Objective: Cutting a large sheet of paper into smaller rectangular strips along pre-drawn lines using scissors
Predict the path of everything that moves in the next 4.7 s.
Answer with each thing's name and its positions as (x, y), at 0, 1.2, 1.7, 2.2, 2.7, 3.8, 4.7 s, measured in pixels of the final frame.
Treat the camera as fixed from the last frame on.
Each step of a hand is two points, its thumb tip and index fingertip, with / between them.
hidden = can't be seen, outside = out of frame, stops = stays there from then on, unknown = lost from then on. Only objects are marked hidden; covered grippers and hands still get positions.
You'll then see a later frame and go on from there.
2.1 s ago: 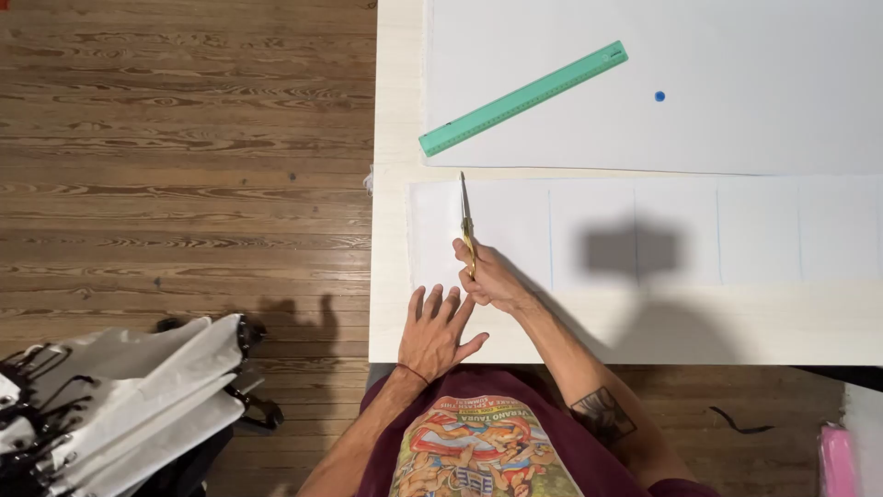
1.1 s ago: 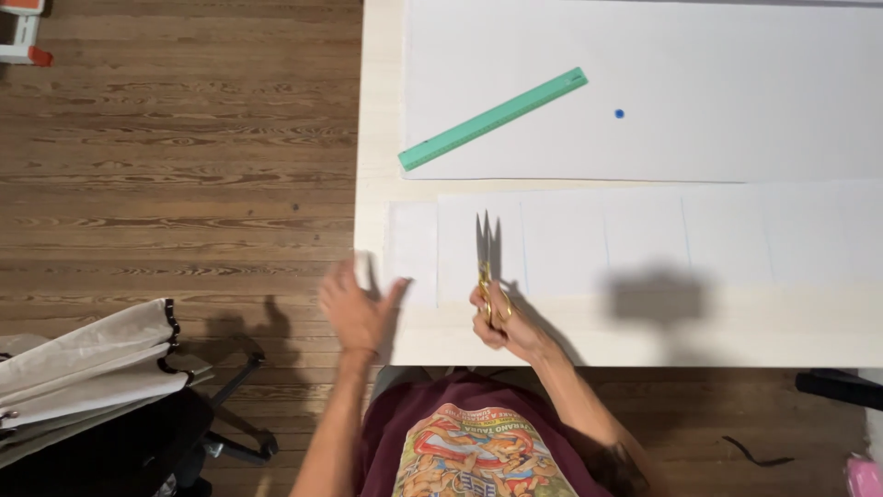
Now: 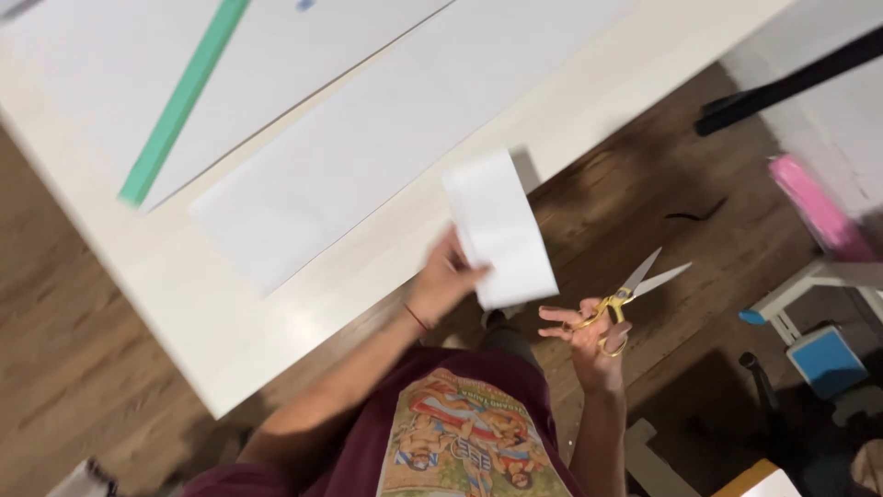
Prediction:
gold-handled scissors: (621, 297) (848, 10) outside (836, 76) (814, 103) (809, 94) (805, 78)
long paper strip with blue lines: (414, 117) (414, 117) (414, 117) (613, 75) (627, 80) (697, 39) (720, 30)
narrow white paper offcut: (499, 231) (754, 70) outside stops
left hand: (491, 270)/(477, 227) (759, 114)/(714, 79) (760, 58)/(754, 24) (712, 100)/(682, 80) (719, 122)/(716, 99) (815, 48)/(799, 62) (842, 42)/(820, 56)
right hand: (630, 321)/(588, 316) (799, 38)/(817, 26) outside (857, 76)/(828, 106) (819, 112)/(807, 143) (817, 105)/(805, 130) (811, 88)/(800, 114)

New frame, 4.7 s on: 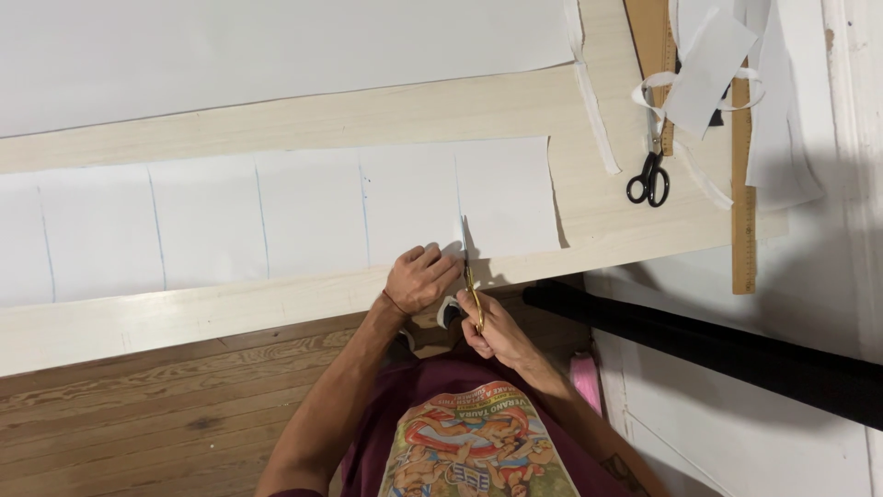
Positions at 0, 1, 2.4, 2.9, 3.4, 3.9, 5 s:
gold-handled scissors: (469, 276) (470, 266) (466, 236) (464, 222) (462, 211) (460, 193) (424, 310)
long paper strip with blue lines: (279, 217) (265, 219) (258, 223) (256, 223) (256, 217) (251, 219) (190, 223)
left hand: (462, 265)/(456, 267) (469, 290)/(463, 267) (465, 289)/(465, 265) (464, 292)/(463, 267) (464, 293)/(463, 267) (464, 292)/(465, 265) (357, 265)/(347, 252)
right hand: (463, 292)/(455, 311) (467, 278)/(458, 309) (456, 242)/(450, 263) (453, 228)/(451, 251) (451, 219)/(450, 242) (448, 196)/(447, 219) (430, 328)/(429, 346)

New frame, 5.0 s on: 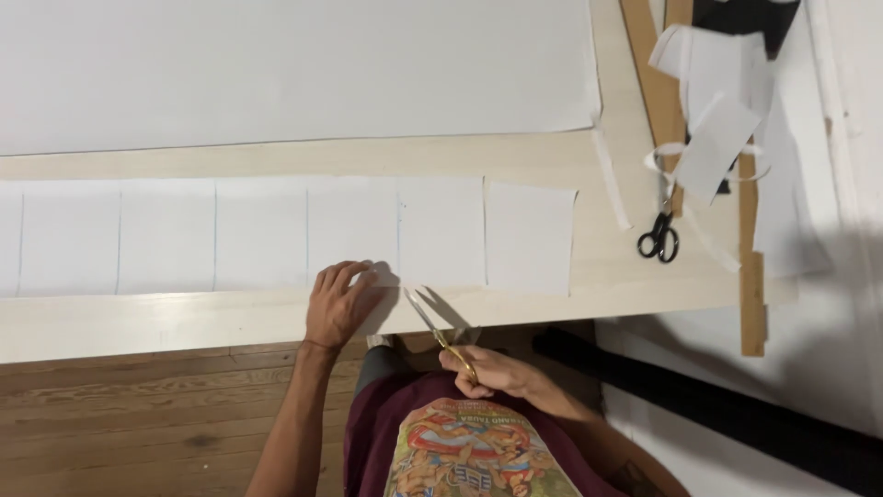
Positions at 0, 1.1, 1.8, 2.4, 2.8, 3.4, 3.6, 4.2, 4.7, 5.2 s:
gold-handled scissors: (440, 337) (405, 322) (403, 321) (404, 323) (404, 323) (399, 312) (396, 304) (397, 292) (394, 288) (393, 283)
long paper strip with blue lines: (243, 235) (230, 233) (230, 232) (234, 233) (233, 231) (227, 234) (223, 235) (217, 237) stops
left hand: (382, 288)/(374, 275) (387, 284)/(386, 285) (380, 283)/(386, 285) (382, 282)/(385, 284) (380, 284)/(385, 284) (378, 288)/(377, 297) (378, 289)/(380, 294) (380, 289)/(381, 295) (398, 312)/(392, 293) (398, 311)/(393, 291)
right hand: (445, 354)/(441, 372) (399, 339)/(384, 350) (395, 337)/(382, 347) (395, 339)/(383, 346) (394, 340)/(382, 347) (389, 327)/(378, 343) (386, 318)/(375, 337) (388, 301)/(377, 323) (391, 296)/(382, 325) (384, 293)/(381, 334)

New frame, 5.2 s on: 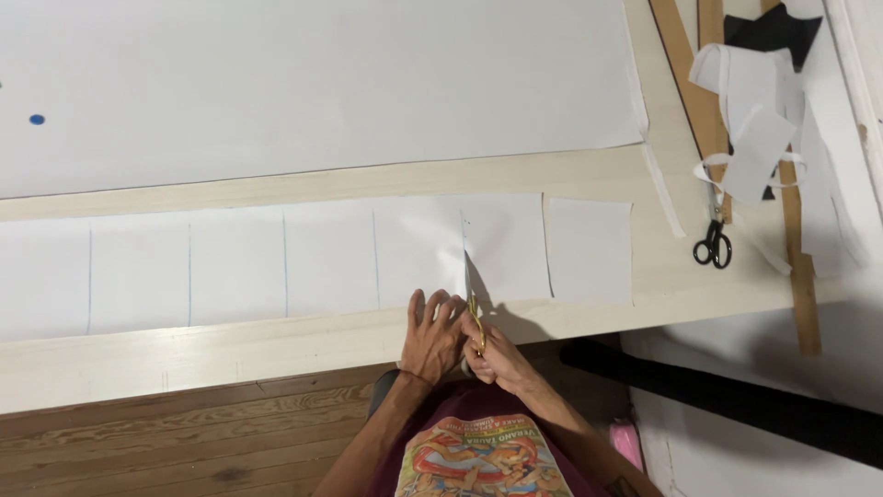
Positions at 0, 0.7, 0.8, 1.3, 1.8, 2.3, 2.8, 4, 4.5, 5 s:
gold-handled scissors: (472, 302) (469, 280) (468, 277) (465, 259) (464, 238) (522, 222) (666, 251) (644, 210) (612, 184) (607, 165)
long paper strip with blue lines: (275, 264) (278, 262) (277, 262) (276, 259) (232, 264) stops
white paper rectangle: hidden hidden hidden hidden (501, 243) (501, 243) (521, 221) (572, 250) stops
left hand: (473, 329)/(464, 309) (478, 332)/(467, 308) (479, 331)/(467, 307) (478, 329)/(465, 310) (479, 328)/(470, 305) (480, 325)/(478, 298) (488, 251)/(486, 253) (569, 313)/(544, 266) (553, 312)/(531, 290) (552, 307)/(545, 301)
right hand: (465, 312)/(463, 353) (462, 285)/(452, 307) (460, 284)/(450, 306) (457, 263)/(452, 285) (454, 242)/(450, 262) (515, 232)/(503, 243) (640, 254)/(635, 262) (606, 227)/(623, 229) (597, 220)/(613, 196) (592, 212)/(609, 187)

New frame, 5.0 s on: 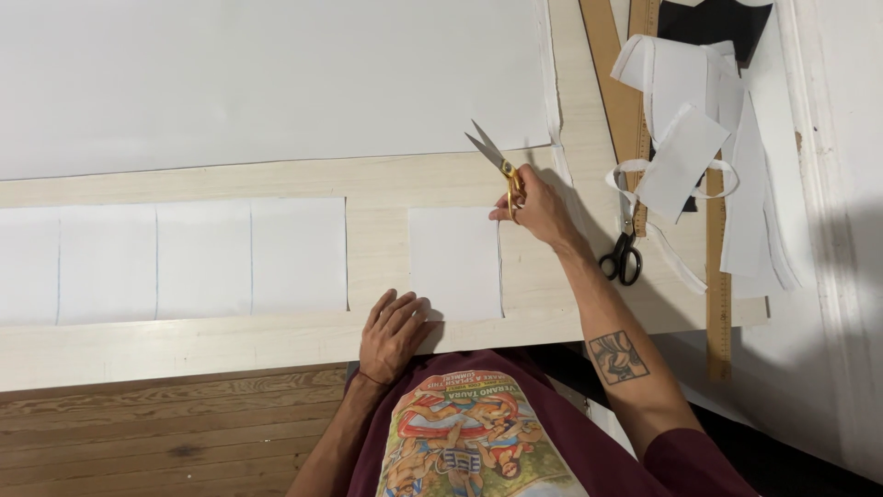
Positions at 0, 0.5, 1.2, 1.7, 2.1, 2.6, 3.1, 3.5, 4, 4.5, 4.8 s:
gold-handled scissors: (506, 170) (505, 165) (506, 161) (558, 171) (451, 276) (278, 372) (253, 359) (266, 352) stops
left hand: (436, 320)/(428, 314) (437, 320)/(431, 318) (432, 318)/(427, 317) (430, 313)/(424, 312) (341, 321)/(334, 313) (241, 313)/(237, 303) (237, 314)/(233, 313) (240, 312)/(240, 314) (238, 313)/(241, 316) (235, 314)/(237, 318) (228, 316)/(232, 319)
right hand: (489, 219)/(510, 193) (488, 215)/(505, 191) (488, 209)/(505, 187) (530, 183)/(542, 190) (454, 297)/(433, 315) (274, 385)/(274, 412) (230, 375)/(239, 393) (246, 373)/(257, 369) (244, 372)/(254, 373) (244, 372)/(252, 378) (241, 373)/(248, 382)

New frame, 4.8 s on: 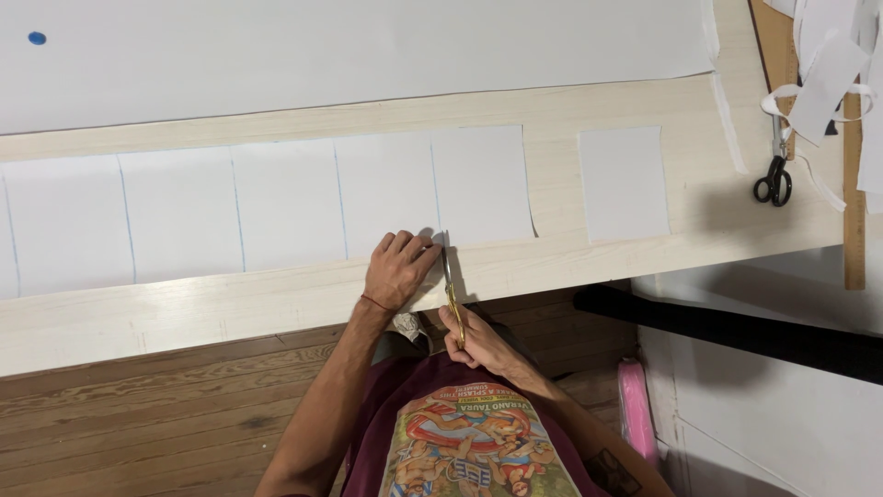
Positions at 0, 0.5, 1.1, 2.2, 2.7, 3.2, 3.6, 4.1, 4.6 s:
gold-handled scissors: (450, 290) (449, 288) (447, 282) (445, 261) (445, 261) (444, 256) (446, 257) (436, 261) (434, 249)
long paper strip with blue lines: (266, 204) (265, 205) (265, 204) (261, 208) (256, 209) (251, 206) (246, 204) stops
left hand: (439, 249)/(436, 253) (438, 250)/(434, 252) (436, 255)/(436, 253) (433, 262)/(439, 256) (429, 266)/(436, 260) (430, 263)/(426, 263) (440, 279)/(435, 259) (447, 298)/(437, 261) (452, 298)/(438, 259)
right hand: (442, 307)/(432, 320) (439, 305)/(437, 324) (437, 301)/(433, 321) (435, 270)/(425, 291) (433, 263)/(433, 310) (441, 265)/(430, 291) (443, 260)/(434, 292) (421, 260)/(424, 316) (418, 244)/(445, 310)

